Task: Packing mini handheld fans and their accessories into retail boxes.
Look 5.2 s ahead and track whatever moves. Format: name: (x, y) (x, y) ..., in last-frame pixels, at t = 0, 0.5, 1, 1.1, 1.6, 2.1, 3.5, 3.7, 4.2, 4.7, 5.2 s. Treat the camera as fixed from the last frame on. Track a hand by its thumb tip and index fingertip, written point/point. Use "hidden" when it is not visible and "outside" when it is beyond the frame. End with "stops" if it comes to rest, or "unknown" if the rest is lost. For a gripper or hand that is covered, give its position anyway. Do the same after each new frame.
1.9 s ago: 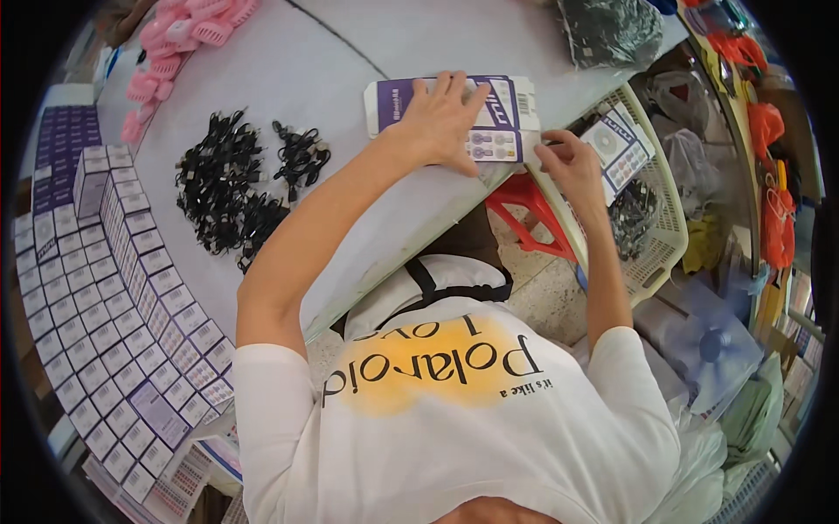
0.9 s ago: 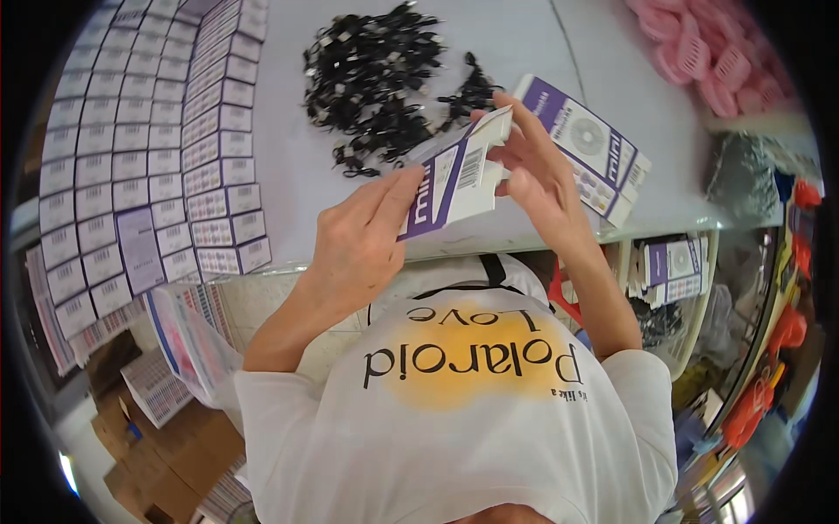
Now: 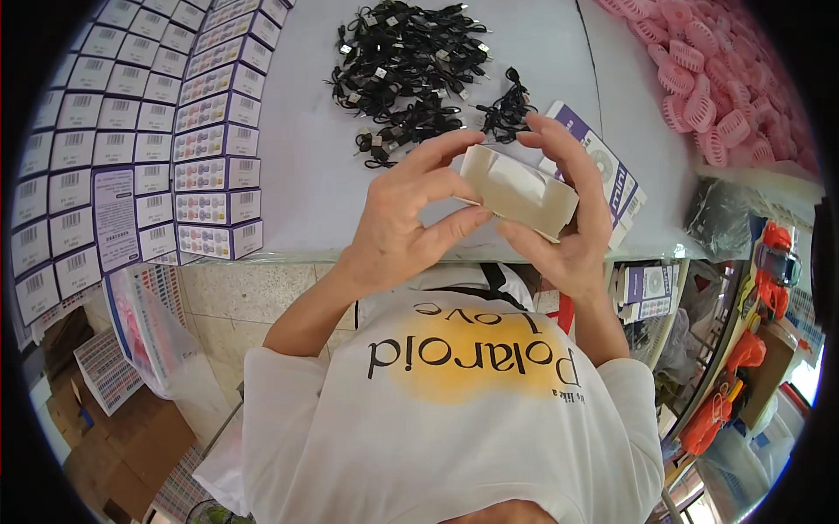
purple and white mini fan box: (516, 194) (520, 179) (510, 182) (520, 182) (543, 171) (526, 180) (504, 190) (488, 165) (464, 174) (474, 151) (478, 194)
pink mini handheld fan: hidden hidden hidden hidden hidden hidden hidden hidden hidden (589, 152) (500, 194)
left hand: (483, 216)/(475, 206) (500, 190)/(517, 150) (482, 190)/(462, 132) (500, 208)/(488, 150) (528, 198)/(540, 159) (517, 199)/(524, 158) (484, 200)/(470, 124) (466, 189)/(455, 126) (445, 207)/(437, 165) (470, 202)/(461, 118) (470, 234)/(461, 157)
right hand: (495, 217)/(545, 123) (524, 184)/(540, 133) (538, 168)/(562, 154) (549, 165)/(568, 157) (586, 173)/(585, 156) (556, 193)/(553, 166) (545, 232)/(526, 181) (621, 50)/(641, 32) (634, 24)/(645, 1) (627, 187)/(631, 115) (540, 219)/(524, 182)

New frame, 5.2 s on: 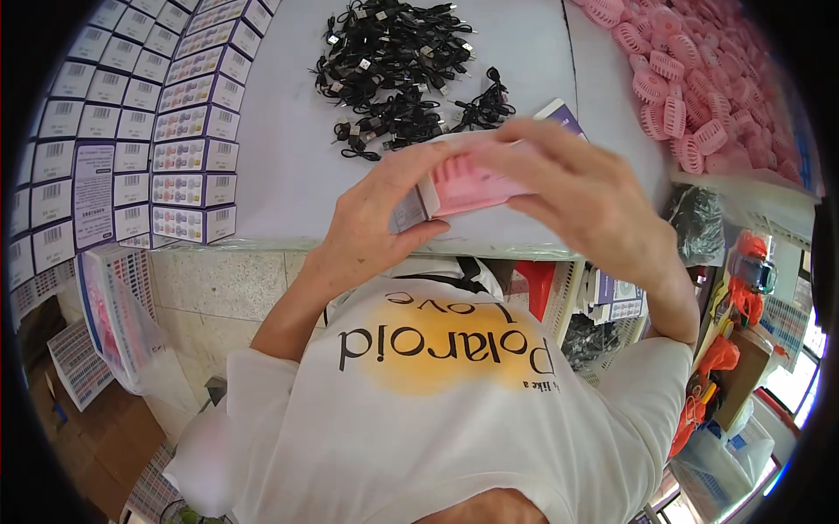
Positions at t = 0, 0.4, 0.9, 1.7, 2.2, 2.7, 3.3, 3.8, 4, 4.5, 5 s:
purple and white mini fan box: (452, 183) (451, 182) (435, 160) (440, 181) (440, 166) (439, 171) (463, 178) (458, 174) (461, 177) (426, 169) (279, 85)
pink mini handheld fan: (475, 181) (439, 184) (438, 164) hidden hidden hidden hidden hidden hidden hidden hidden
black coiled USB cable: (494, 89) (495, 90) (505, 140) hidden hidden hidden hidden hidden hidden hidden hidden
left hand: (443, 224)/(437, 146) (429, 214)/(427, 162) (421, 186)/(406, 133) (432, 175)/(426, 150) (425, 181)/(429, 152) (424, 200)/(440, 177) (454, 209)/(461, 167) (449, 205)/(452, 160) (451, 209)/(457, 166) (390, 172)/(377, 122) (249, 107)/(266, 50)
right hand: (513, 207)/(498, 169) (502, 72)/(515, 71) (511, 157)/(512, 131) (445, 186)/(457, 167) (462, 185)/(457, 156) (471, 184)/(453, 168) (477, 189)/(487, 149) (476, 190)/(482, 141) (477, 191)/(482, 143) (465, 209)/(461, 175) (412, 188)/(413, 140)

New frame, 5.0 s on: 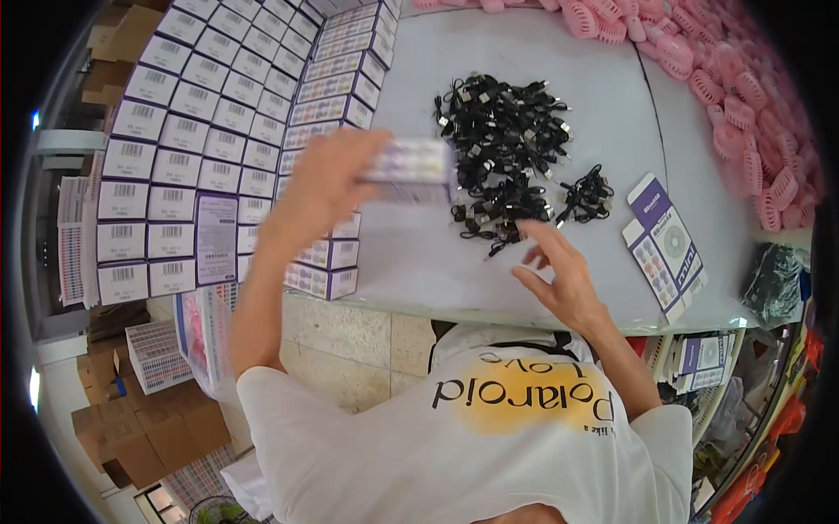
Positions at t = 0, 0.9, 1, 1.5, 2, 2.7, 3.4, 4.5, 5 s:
purple and white mini fan box: (400, 170) (339, 3) stops
purple and white mini fan box: (663, 249) (663, 249) (663, 249) (663, 249) (654, 259) (638, 279) (628, 289) (577, 306) (563, 298)
left hand: (373, 189)/(384, 139) (311, 1)/outside (306, 1)/outside (540, 105)/(551, 58) (634, 271)/(684, 240) (615, 307)/(671, 275) (611, 326)/(684, 279) (570, 281)/(573, 265) (550, 283)/(554, 249)
right hand: (521, 269)/(522, 227) (553, 275)/(550, 266) (554, 277)/(551, 268) (544, 276)/(543, 266) (592, 322)/(596, 315) (656, 330)/(658, 326) (670, 331)/(676, 309) (597, 304)/(621, 277) (572, 306)/(583, 274)

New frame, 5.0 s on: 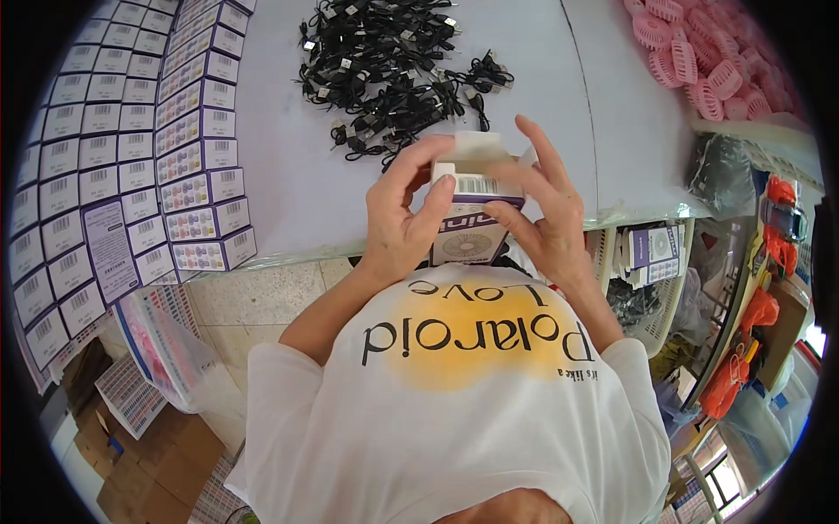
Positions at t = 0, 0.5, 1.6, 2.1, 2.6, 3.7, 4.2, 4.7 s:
purple and white mini fan box: (475, 199) (474, 207) (481, 227) (492, 225) (463, 194) (422, 136) (428, 132) (422, 127)
left hand: (454, 184)/(451, 145) (462, 192)/(465, 169) (469, 248)/(467, 211) (479, 256)/(486, 216) (449, 195)/(437, 151) (403, 180)/(369, 115) (415, 177)/(386, 110) (412, 173)/(377, 108)
right hand: (489, 208)/(494, 169) (511, 187)/(502, 172) (517, 218)/(503, 207) (522, 224)/(489, 197) (536, 188)/(515, 138) outside outside outside

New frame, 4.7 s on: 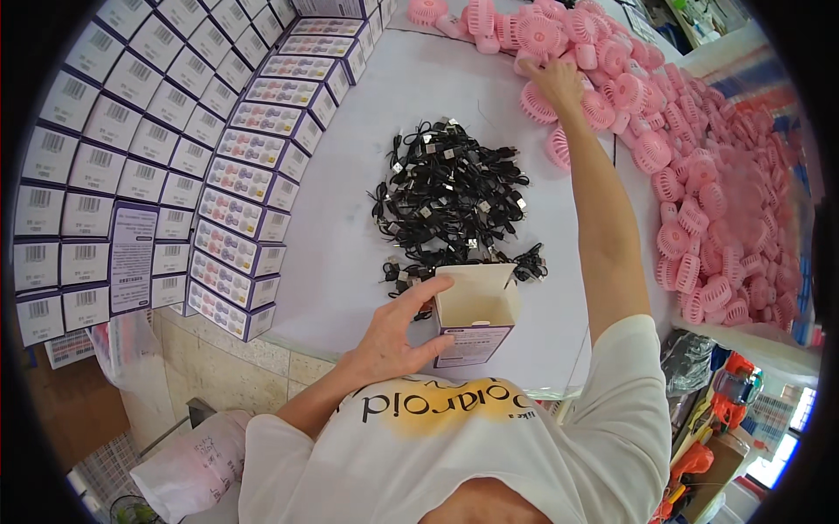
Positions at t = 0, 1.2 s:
purple and white mini fan box: (475, 318) (478, 368)
pink mini handheld fan: (561, 147) (475, 334)
pink mini handheld fan: (537, 98) (580, 227)
left hand: (447, 342)/(442, 279) (451, 380)/(478, 345)
right hand: (525, 68)/(546, 65) (523, 397)/(508, 374)

